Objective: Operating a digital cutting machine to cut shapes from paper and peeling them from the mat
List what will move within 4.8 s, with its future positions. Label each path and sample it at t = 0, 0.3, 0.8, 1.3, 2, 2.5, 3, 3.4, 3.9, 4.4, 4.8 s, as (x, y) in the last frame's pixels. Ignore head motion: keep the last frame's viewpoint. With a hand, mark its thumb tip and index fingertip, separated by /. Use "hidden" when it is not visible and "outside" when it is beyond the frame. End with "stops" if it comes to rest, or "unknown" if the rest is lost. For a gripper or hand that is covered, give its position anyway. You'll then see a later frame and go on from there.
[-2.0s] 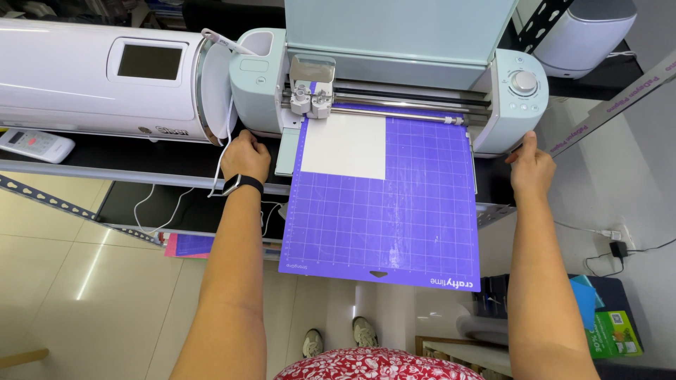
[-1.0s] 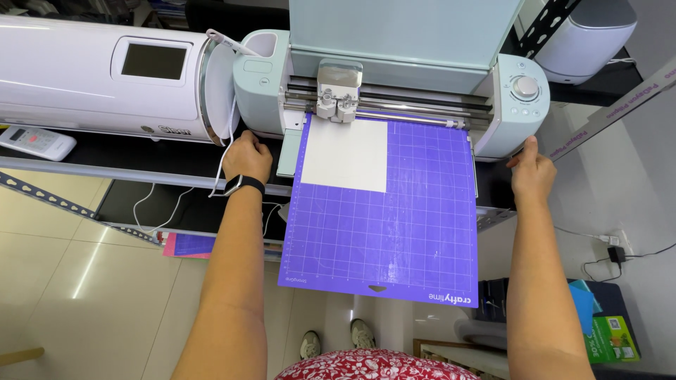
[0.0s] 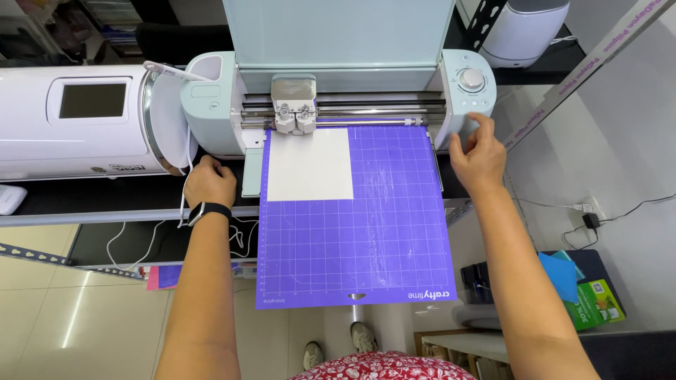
purple cutting mat: (353, 211) (353, 211) (353, 211) (353, 211) (353, 211) (353, 211) (353, 211) (353, 211) (357, 243) (452, 300) outside
white paper sheet with circle cut: (309, 165) (309, 165) (309, 165) (309, 165) (309, 165) (309, 165) (309, 165) (309, 165) (313, 194) (418, 236) hidden
left hand: (220, 168)/(218, 169) (219, 169)/(217, 169) (219, 168)/(217, 169) (219, 168)/(218, 169) (219, 168)/(218, 168) (219, 167)/(217, 169) (219, 168)/(217, 169) (234, 183)/(234, 187) (286, 284)/(286, 259) (394, 306)/(392, 299) outside
right hand: (455, 136)/(471, 119) (447, 134)/(462, 117) (443, 129)/(461, 117) (444, 132)/(462, 115) (443, 131)/(461, 114) (442, 132)/(461, 113) (441, 134)/(463, 107) (440, 142)/(462, 106) (442, 274)/(441, 267) outside outside

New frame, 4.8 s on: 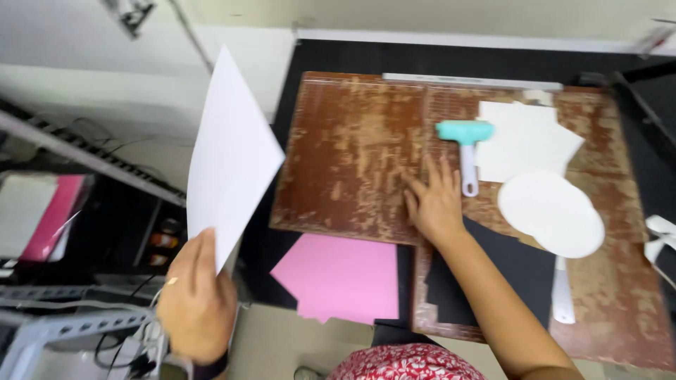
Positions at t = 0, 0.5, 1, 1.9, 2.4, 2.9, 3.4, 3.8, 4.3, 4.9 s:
purple cutting mat: (230, 164) (335, 160) (330, 153) (337, 167) (339, 168) (335, 164) (337, 167) (338, 166) (338, 162) (348, 159)
white paper sheet with circle cut: hidden hidden hidden hidden hidden (399, 164) (384, 159) (387, 160) (386, 153) hidden
white paper circle: hidden hidden hidden hidden (408, 189) (403, 182) (402, 183) (402, 188) (485, 195) (521, 187)
teal roller with white handle: (466, 144) (480, 142) (605, 244) (599, 248) stops
left hand: (202, 264)/(210, 233) (365, 209)/(377, 192) (371, 169)/(374, 171) (384, 196)/(390, 195) (385, 198)/(394, 189) (369, 188)/(377, 175) (353, 181)/(361, 174) (356, 182)/(364, 177) (351, 176)/(361, 169) (369, 220)/(376, 205)
right hand: (407, 194)/(403, 175) (476, 180)/(479, 147) (572, 263)/(610, 246) (400, 184)/(436, 164) (416, 195)/(444, 181) (415, 196)/(441, 182) (414, 197)/(436, 184) (414, 202)/(435, 189) (489, 219)/(526, 204) (365, 220)/(411, 187)

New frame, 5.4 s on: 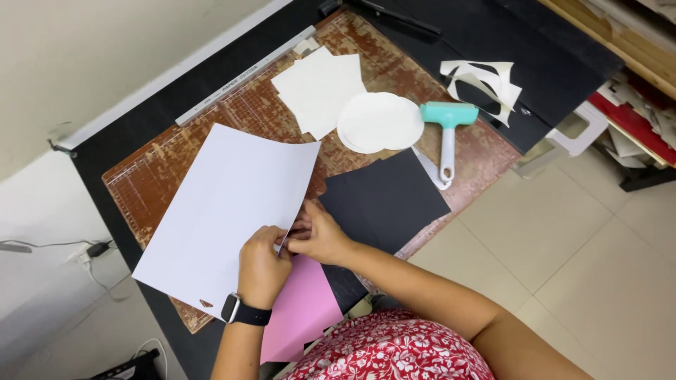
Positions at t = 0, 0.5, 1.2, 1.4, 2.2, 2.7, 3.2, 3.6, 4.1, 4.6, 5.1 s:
purple cutting mat: (232, 216) (233, 211) (55, 175) (35, 197) (267, 227) (248, 239) (246, 229) (253, 223) (247, 216) stops
white paper sheet with circle cut: hidden (299, 213) (406, 60) (561, 14) (498, 94) stops
curved white paper strip: hidden hidden (120, 175) outside (145, 174) outside hidden hidden hidden hidden hidden
white paper square: (319, 91) (319, 91) (319, 91) (319, 91) (319, 91) (319, 91) (319, 91) (315, 91) (302, 73) (218, 213) (197, 214)
left hand: (283, 247)/(287, 236) (271, 248)/(278, 229) outside outside (198, 280)/(181, 262) (187, 280)/(175, 269) (187, 267)/(163, 257) (205, 277)/(190, 268) (217, 243)/(211, 236) (199, 238)/(171, 227) (180, 234)/(168, 230)
right hand: (285, 245)/(287, 200) (292, 215)/(292, 204) (459, 78)/(448, 68) (597, 47)/(590, 27) (184, 145)/(186, 146) (499, 2)/outside (374, 88)/(365, 72) (299, 88)/(325, 41) (311, 50)/(305, 38) (237, 188)/(231, 159) (216, 184)/(210, 181)

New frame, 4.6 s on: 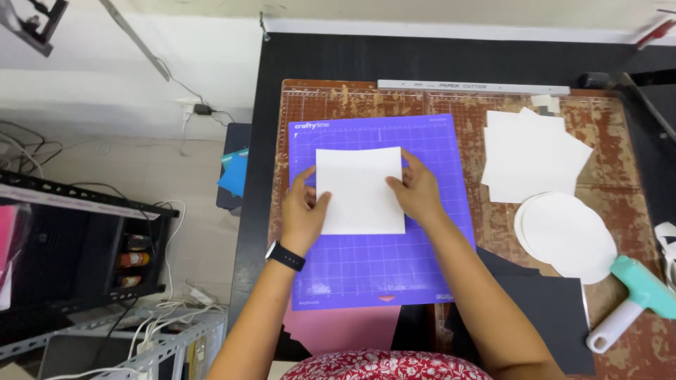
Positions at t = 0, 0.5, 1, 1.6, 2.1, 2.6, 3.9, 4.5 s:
purple cutting mat: (375, 211) (375, 211) (375, 211) (375, 211) (375, 211) (383, 214) (392, 206) (385, 213)
white paper square: (360, 191) (334, 170) (333, 170) (333, 169) (334, 167) (338, 171) (350, 166) (338, 173)
teal roller with white handle: (639, 298) (639, 298) (639, 298) (639, 298) (641, 295) (423, 233) (320, 169) (516, 212)
left hand: (326, 196)/(312, 169) (307, 175)/(300, 164) (305, 175)/(299, 165) (301, 176)/(297, 164) (270, 260)/(262, 261) (308, 284)/(294, 281) (326, 286)/(321, 278) (322, 276)/(318, 258)
right hand: (389, 181)/(402, 151) (365, 156)/(363, 151) (367, 156)/(364, 151) (364, 164)/(363, 153) (612, 304)/(654, 295) (442, 265)/(426, 224) (325, 194)/(325, 163) (509, 239)/(532, 210)

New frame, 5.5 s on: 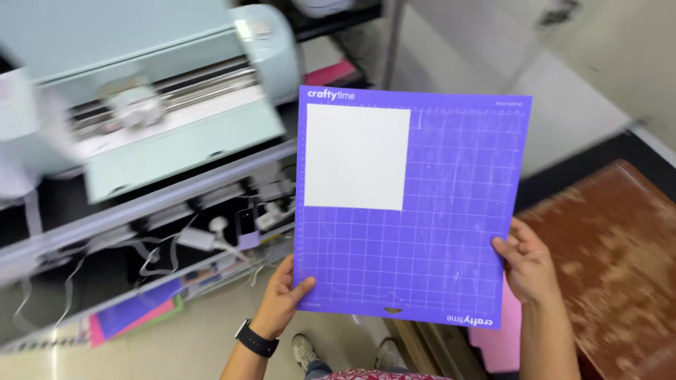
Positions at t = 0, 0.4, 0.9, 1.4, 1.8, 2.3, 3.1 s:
purple cutting mat: (407, 209) (271, 232) (235, 210) (215, 202) (212, 198) (212, 201) (221, 196)
white paper square: (356, 157) (196, 218) (166, 191) (147, 182) (145, 174) (147, 177) (153, 175)
left hand: (314, 278)/(311, 254) (157, 239)/(156, 249) (132, 222)/(138, 216) (114, 211)/(121, 208) (127, 225)/(123, 220) (136, 232)/(134, 223) (71, 204)/(74, 213)
right hand: (495, 242)/(497, 218) (333, 211)/(326, 195) (268, 182)/(266, 166) (248, 165)/(251, 147) (253, 161)/(252, 137) (228, 106)/(218, 71) (282, 122)/(286, 120)

